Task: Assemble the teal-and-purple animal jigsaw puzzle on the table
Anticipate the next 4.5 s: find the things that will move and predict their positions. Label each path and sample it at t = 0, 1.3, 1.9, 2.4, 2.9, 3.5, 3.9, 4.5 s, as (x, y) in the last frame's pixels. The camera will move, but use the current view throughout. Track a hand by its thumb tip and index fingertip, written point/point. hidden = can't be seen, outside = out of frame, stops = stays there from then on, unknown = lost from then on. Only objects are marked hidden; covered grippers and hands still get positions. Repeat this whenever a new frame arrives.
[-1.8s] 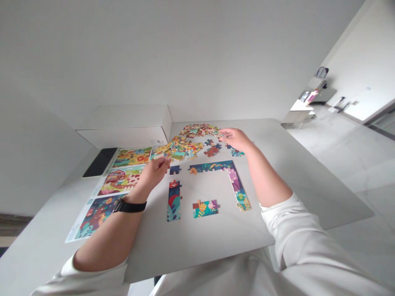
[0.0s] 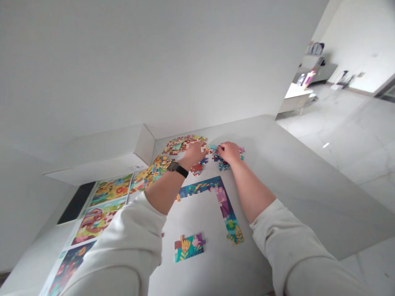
white and teal puzzle piece: hidden (214, 153) (206, 154) (184, 202) (192, 219) (197, 223) (213, 210) (226, 229)
left hand: (207, 152)/(206, 145) (215, 157)/(211, 152) (204, 151)/(202, 151) (184, 201)/(182, 195) (187, 217)/(188, 210) (182, 221)/(182, 213) (195, 235)/(194, 226) (216, 252)/(224, 238)
right hand: (218, 147)/(219, 150) (230, 148)/(223, 148) (230, 142)/(224, 139) (199, 192)/(193, 185) (201, 232)/(197, 225) (204, 231)/(198, 228) (221, 221)/(214, 216) (231, 238)/(227, 233)

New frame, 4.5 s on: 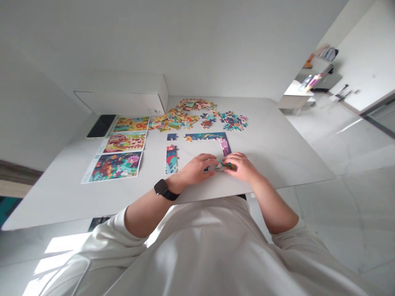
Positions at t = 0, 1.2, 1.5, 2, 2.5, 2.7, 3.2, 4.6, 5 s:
left hand: (214, 172)/(221, 165) (215, 177)/(223, 172) (215, 178)/(222, 172) (215, 177)/(223, 172) (221, 180)/(229, 171) (222, 181)/(229, 171) (198, 170)/(200, 162) (200, 111)/(200, 108) (195, 114)/(196, 112)
right hand: (224, 170)/(222, 166) (225, 169)/(222, 166) (224, 169)/(222, 168) (227, 169)/(223, 166) (234, 168)/(231, 165) (234, 168)/(230, 165) (234, 168)/(230, 165) (248, 110)/(245, 111) (243, 127)/(243, 125)

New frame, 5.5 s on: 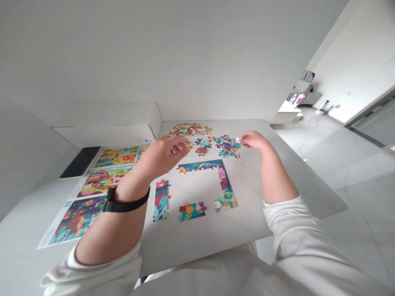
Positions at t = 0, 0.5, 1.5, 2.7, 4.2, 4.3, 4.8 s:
purple, teal and white puzzle piece: (237, 142) (199, 150) (210, 192) (207, 204) stops
left hand: (188, 149)/(189, 146) (194, 152)/(189, 151) (199, 191)/(199, 193) (195, 211)/(196, 203) (205, 212)/(212, 210) (204, 212)/(211, 210) (202, 213)/(208, 208)
right hand: (237, 143)/(240, 142) (201, 152)/(208, 150) (210, 193)/(209, 186) (214, 204)/(210, 199) (217, 203)/(219, 197) stops

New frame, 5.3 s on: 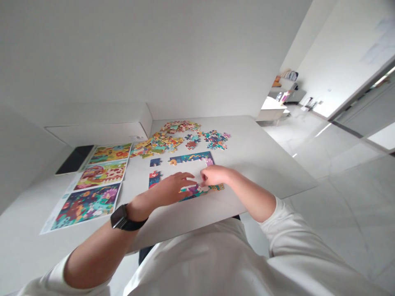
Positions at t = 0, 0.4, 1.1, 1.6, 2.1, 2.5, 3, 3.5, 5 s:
dark blue edge puzzle piece: hidden hidden (226, 137) (225, 131) (184, 148) (179, 161) (173, 161) (175, 162) (168, 156)
left hand: (191, 190)/(196, 186) (174, 154)/(167, 161) (169, 157)/(169, 164) (164, 155)/(165, 156) (160, 151)/(159, 156) (165, 155)/(163, 165) (172, 162)/(166, 166) (162, 154)/(159, 165) (153, 165)/(157, 160)
right hand: (202, 187)/(204, 181) (225, 140)/(224, 141) (226, 140)/(224, 138) (223, 130)/(227, 131) (181, 144)/(184, 142) (176, 156)/(178, 153) (173, 160)/(178, 159) (177, 163)/(181, 161) (173, 159)/(169, 157)

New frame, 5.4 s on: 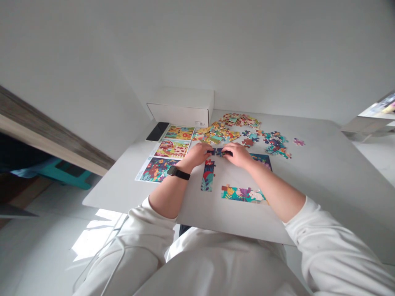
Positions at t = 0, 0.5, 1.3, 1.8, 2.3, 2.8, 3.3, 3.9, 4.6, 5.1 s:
left hand: (210, 154)/(214, 153) (210, 155)/(215, 153) (216, 157)/(217, 152) (217, 156)/(217, 151) (214, 156)/(216, 151) (213, 155)/(216, 151) (209, 156)/(210, 149) (205, 175)/(205, 162) (212, 150)/(209, 152) (214, 146)/(209, 152)
right hand: (224, 156)/(221, 153) (224, 157)/(219, 155) (228, 156)/(223, 151) (227, 155)/(223, 152) (227, 157)/(221, 158) (228, 157)/(220, 158) (229, 157)/(221, 158) (229, 157)/(220, 158) (239, 141)/(236, 141) (284, 133)/(281, 134)

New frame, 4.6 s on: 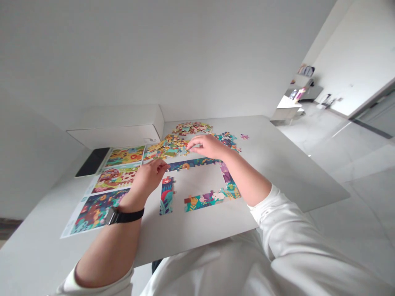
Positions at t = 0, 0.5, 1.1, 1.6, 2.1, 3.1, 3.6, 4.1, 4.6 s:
dark purple edge puzzle piece: hidden hidden (228, 139) (194, 149) (181, 168) (172, 166) (169, 173) stops
left hand: (167, 166)/(165, 170) (167, 162)/(164, 169) (160, 158)/(161, 160) (165, 157)/(166, 161) (180, 166)/(176, 169) (172, 163)/(169, 165) (165, 170)/(163, 169) (165, 172)/(164, 171) (164, 174)/(165, 173)
right hand: (190, 150)/(187, 152) (231, 133)/(230, 135) (226, 143)/(230, 140) (194, 149)/(198, 148) (181, 166)/(186, 165) (182, 169)/(175, 167) (175, 174)/(170, 172) (176, 176)/(170, 174) (176, 177)/(171, 177)

